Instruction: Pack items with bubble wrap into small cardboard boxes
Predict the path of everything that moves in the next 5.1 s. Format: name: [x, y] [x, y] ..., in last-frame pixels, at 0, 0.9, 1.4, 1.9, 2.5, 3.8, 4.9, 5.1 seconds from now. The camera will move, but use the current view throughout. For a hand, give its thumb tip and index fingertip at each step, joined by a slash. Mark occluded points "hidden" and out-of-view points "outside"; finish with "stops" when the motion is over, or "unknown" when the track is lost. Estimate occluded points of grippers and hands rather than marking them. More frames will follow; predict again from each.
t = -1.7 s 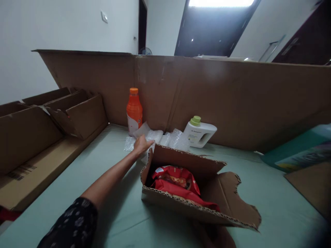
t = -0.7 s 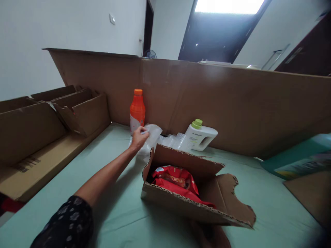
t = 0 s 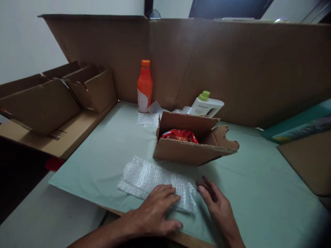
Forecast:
small cardboard box with red snack packets: [189, 141] [185, 135] [183, 131] [183, 131] [186, 140] [187, 130] stops
bubble wrap strip: [155, 183] [163, 188] [160, 185] [167, 190] [165, 190] [165, 190] [160, 194] [160, 197]
left hand: [180, 229]/[180, 196] [161, 144]/[162, 132] [139, 165]/[138, 166] [141, 174]/[141, 170] [167, 150]/[164, 138] [149, 155]/[148, 142] [144, 210]/[140, 181] [143, 215]/[144, 189]
right hand: [199, 184]/[200, 176] [193, 153]/[196, 149] [189, 182]/[190, 183] [197, 187]/[195, 182] [199, 157]/[200, 155] [197, 173]/[198, 164] [181, 156]/[176, 154] [178, 157]/[176, 149]

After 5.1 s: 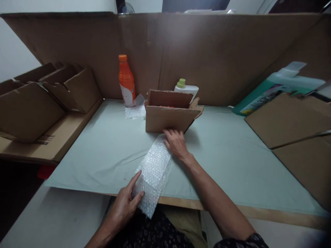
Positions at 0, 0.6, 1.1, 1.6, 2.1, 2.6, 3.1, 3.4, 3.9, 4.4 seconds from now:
bubble wrap strip: [154, 174] [157, 168] [155, 174] [154, 176] [154, 170] [157, 162] [158, 165] [158, 163] [160, 164] [155, 174]
left hand: [141, 190]/[139, 171] [139, 188]/[138, 173] [142, 196]/[140, 180] [143, 201]/[138, 181] [145, 187]/[146, 178] [140, 188]/[152, 180] [143, 184]/[152, 181] [147, 173]/[152, 167] [150, 167]/[153, 161] [155, 181]/[155, 175]
right hand: [166, 139]/[163, 132] [157, 176]/[155, 177] [153, 182]/[154, 184] [150, 184]/[150, 183] [160, 205]/[156, 183] [163, 183]/[166, 170] [159, 185]/[152, 180] [159, 185]/[156, 178] [162, 180]/[159, 171] [161, 181]/[157, 175]

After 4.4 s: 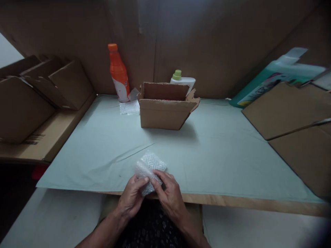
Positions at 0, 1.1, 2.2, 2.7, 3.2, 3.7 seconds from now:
small cardboard box with red snack packets: [164, 107] [164, 107] [168, 107] [167, 127] [166, 126] [159, 134]
bubble wrap strip: [151, 171] [162, 170] [194, 155] [199, 115] [181, 123] [180, 125]
left hand: [150, 178]/[150, 172] [159, 174]/[160, 166] [158, 108]/[162, 95] [151, 130]/[158, 134] [151, 131]/[158, 132] [144, 145]/[135, 134]
right hand: [156, 178]/[153, 172] [164, 169]/[160, 164] [203, 148]/[200, 146] [204, 107]/[201, 108] [178, 119]/[178, 118] [183, 145]/[183, 135]

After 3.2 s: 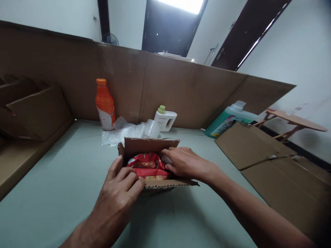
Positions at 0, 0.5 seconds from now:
small cardboard box with red snack packets: [153, 167] [145, 171]
left hand: [138, 182]/[146, 182] [127, 191]/[116, 172]
right hand: [165, 159]/[165, 157] [171, 188]/[170, 173]

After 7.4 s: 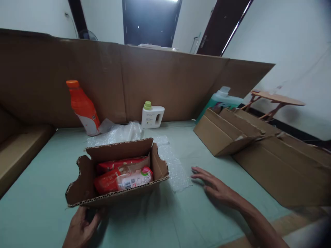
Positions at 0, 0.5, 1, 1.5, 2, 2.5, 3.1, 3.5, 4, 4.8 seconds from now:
small cardboard box with red and pink packets: [122, 176] [125, 175] [136, 148] [135, 148] [135, 140] [134, 142] [134, 142] [134, 142] [134, 142] [132, 134]
bubble wrap strip: [175, 169] [175, 169] [175, 169] [175, 169] [175, 169] [167, 190] [145, 226] [145, 223] [135, 210] [149, 218]
left hand: [101, 208]/[96, 206] [104, 206]/[99, 200] [116, 178]/[111, 164] [114, 173]/[107, 158] [116, 167]/[111, 154] [113, 224]/[113, 204] [125, 194]/[127, 179] [136, 180]/[139, 177] [111, 176]/[114, 175] [114, 159]/[106, 144]
right hand: [199, 184]/[191, 176] [163, 167]/[150, 160] [168, 165]/[164, 159] [165, 179]/[163, 167] [159, 161]/[158, 153] [161, 203]/[155, 202] [157, 176]/[153, 172] [150, 172]/[146, 166] outside [149, 146]/[151, 136]

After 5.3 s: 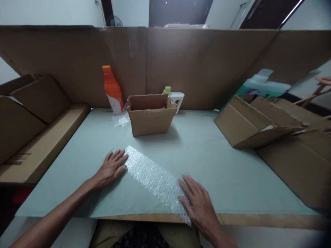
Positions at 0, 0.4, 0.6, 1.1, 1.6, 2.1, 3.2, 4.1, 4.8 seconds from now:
bubble wrap strip: [155, 180] [159, 182] [155, 172] [154, 173] [155, 175] [151, 188] [144, 172] [146, 178] [146, 178]
left hand: [125, 164]/[128, 154] [125, 161]/[125, 160] [121, 166]/[119, 162] [134, 125]/[133, 116] [120, 167]/[119, 166] [145, 140]/[149, 135] [137, 194]/[142, 181] [140, 190]/[144, 177] [142, 173]/[136, 161]
right hand: [180, 193]/[176, 179] [188, 184]/[187, 184] [187, 167]/[186, 159] [163, 128]/[164, 119] [185, 170]/[185, 168] unknown

